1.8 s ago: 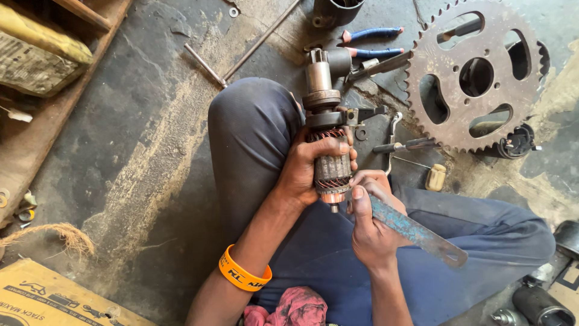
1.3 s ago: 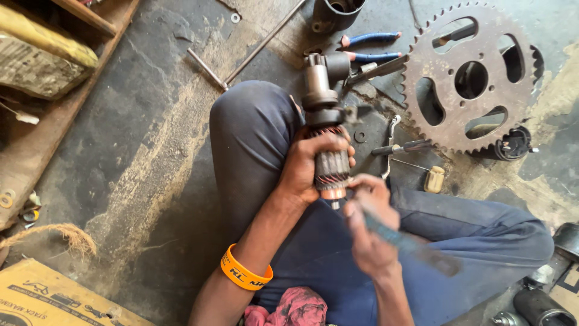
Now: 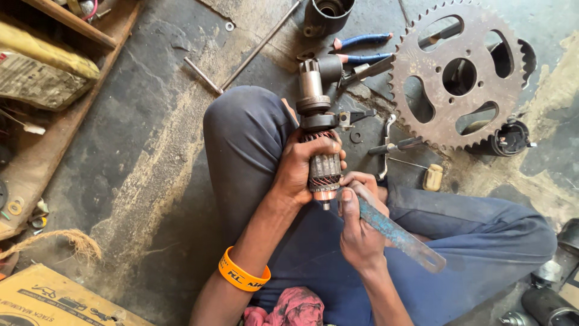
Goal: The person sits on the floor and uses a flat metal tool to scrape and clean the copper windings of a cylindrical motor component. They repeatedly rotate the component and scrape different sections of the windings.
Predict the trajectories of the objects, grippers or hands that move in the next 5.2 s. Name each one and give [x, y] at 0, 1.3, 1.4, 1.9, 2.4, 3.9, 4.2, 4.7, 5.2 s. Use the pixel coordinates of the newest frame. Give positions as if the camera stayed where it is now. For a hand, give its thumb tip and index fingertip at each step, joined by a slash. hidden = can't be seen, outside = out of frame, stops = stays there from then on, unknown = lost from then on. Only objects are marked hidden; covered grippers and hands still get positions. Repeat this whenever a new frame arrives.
flat blue metal blade: [394, 232] [405, 230] [403, 220] [397, 226] [393, 227] [401, 212] [411, 249] [393, 220] [393, 230]
right hand: [347, 189]/[339, 195] [361, 195]/[345, 196] [357, 191]/[345, 197] [347, 187]/[342, 205] [347, 186]/[341, 201] [346, 190]/[347, 193] [365, 203]/[364, 195] [347, 192]/[344, 189] [349, 190]/[339, 192]

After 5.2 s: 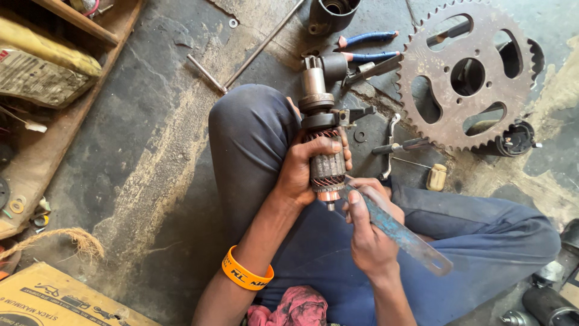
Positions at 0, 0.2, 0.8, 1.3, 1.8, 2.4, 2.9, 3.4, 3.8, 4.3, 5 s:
motor armature with copper windings: [322, 132] [323, 133] [364, 108] [359, 106] [357, 104] [350, 102] stops
flat blue metal blade: [401, 235] [397, 238] [438, 207] [426, 200] [424, 207] [417, 197] [418, 194] [416, 193] [417, 196] [412, 198] [430, 202]
left hand: [334, 145]/[343, 138] [336, 147]/[342, 127] [375, 116]/[376, 113] [374, 115]/[373, 110] [368, 112]/[369, 106] [365, 109]/[362, 103] [365, 107]/[365, 104] [366, 108]/[366, 104] [368, 108]/[366, 105] [367, 109]/[366, 102] [360, 109]/[370, 108]
right hand: [354, 193]/[345, 195] [354, 197]/[345, 200] [396, 171]/[381, 168] [386, 164]/[375, 159] [382, 173]/[374, 174] [378, 162]/[372, 157] [380, 159]/[369, 154] [377, 158]/[368, 166] [378, 159]/[370, 165] [377, 159]/[368, 168] [405, 168]/[383, 151]

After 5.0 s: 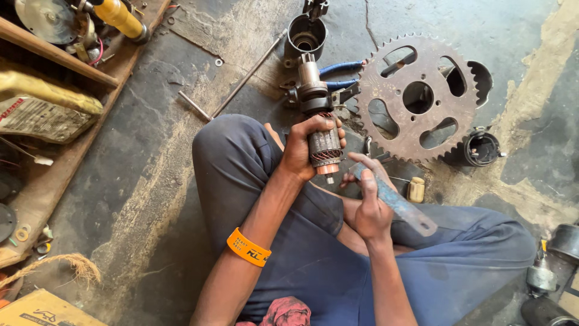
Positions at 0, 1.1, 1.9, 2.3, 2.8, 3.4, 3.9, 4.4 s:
flat blue metal blade: [395, 201] [389, 199] [383, 211] [379, 209] [377, 207] [385, 212] stops
left hand: [328, 122]/[338, 121] [345, 125]/[344, 123] [336, 119]/[333, 113] [336, 122]/[333, 115] [333, 125]/[332, 122] [335, 126]/[340, 122] [336, 130]/[343, 109] [333, 129]/[339, 110]
right hand: [369, 171]/[351, 159] [352, 172]/[354, 167] [350, 176]/[338, 181] [346, 175]/[340, 191] [345, 172]/[341, 183] [349, 183]/[337, 194] [353, 181]/[339, 188] [346, 180]/[337, 186]

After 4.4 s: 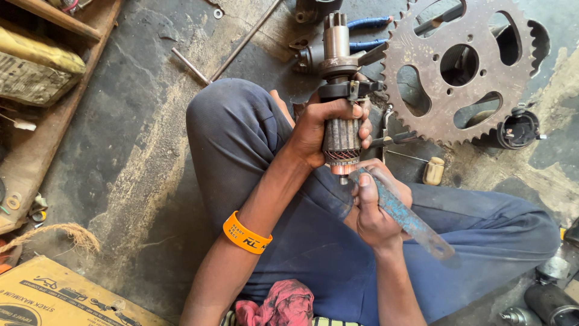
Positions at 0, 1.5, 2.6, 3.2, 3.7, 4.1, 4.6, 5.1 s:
flat blue metal blade: [404, 215] [398, 205] [398, 207] [408, 212] [403, 219] [406, 210] [419, 211] [418, 209]
left hand: [355, 109]/[364, 85] [353, 104]/[356, 100] [356, 111]/[356, 109] [355, 113]/[363, 103] [357, 111]/[363, 103] [356, 111]/[361, 106] [347, 101]/[354, 96] [353, 113]/[366, 92]
right hand: [365, 172]/[352, 176] [365, 161]/[357, 183] [359, 161]/[355, 182] [371, 174]/[357, 185] [367, 170]/[356, 185] [368, 167]/[356, 186] [382, 177]/[354, 183] [384, 175]/[363, 182]

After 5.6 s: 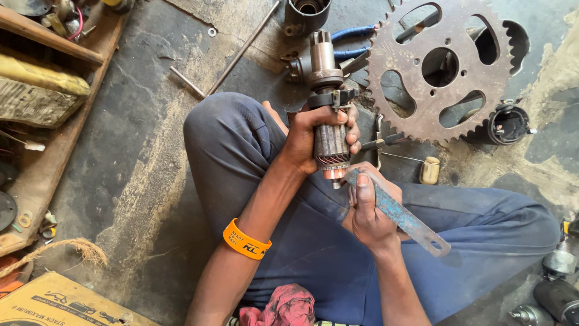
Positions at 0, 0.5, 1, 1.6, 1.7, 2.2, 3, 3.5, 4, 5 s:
left hand: [339, 116]/[348, 108] [341, 117]/[349, 114] [344, 121]/[350, 121] [330, 113]/[344, 97] [330, 114]/[345, 98] [335, 115]/[350, 100] [339, 119]/[350, 118] [336, 119]/[352, 102] [336, 117]/[351, 100] [342, 119]/[353, 114]
right hand: [363, 172]/[343, 176] [359, 173]/[346, 182] [359, 174]/[346, 187] [374, 173]/[349, 179] [369, 176]/[347, 176] [363, 173]/[347, 183] [361, 168]/[347, 183] [368, 176]/[350, 193] [364, 174]/[348, 192] [360, 175]/[351, 186]

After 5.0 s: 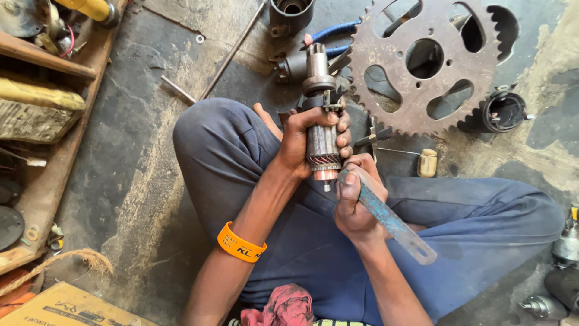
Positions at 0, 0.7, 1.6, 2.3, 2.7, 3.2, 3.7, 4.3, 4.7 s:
motor armature with copper windings: [321, 117] [311, 109] [315, 116] [324, 121] [326, 126] [319, 136] [314, 267] hidden hidden
flat blue metal blade: [388, 219] [395, 202] [391, 204] [394, 207] [401, 248] outside stops
red cloth rag: [283, 307] [283, 307] [283, 307] [283, 307] [283, 307] [281, 321] [435, 317] [416, 280] [444, 280]
left hand: [329, 117]/[341, 111] [317, 109]/[328, 95] [323, 112]/[333, 105] [335, 121]/[341, 127] [339, 122]/[343, 126] [344, 137]/[343, 128] [304, 290]/[303, 257] [416, 302]/[430, 234] [391, 325]/outside
right hand: [348, 173]/[341, 184] [352, 184]/[341, 205] [350, 170]/[337, 180] [354, 167]/[343, 183] [376, 266]/[381, 270] [304, 323]/[300, 291] [438, 296]/[429, 285] [460, 220]/[433, 229] outside

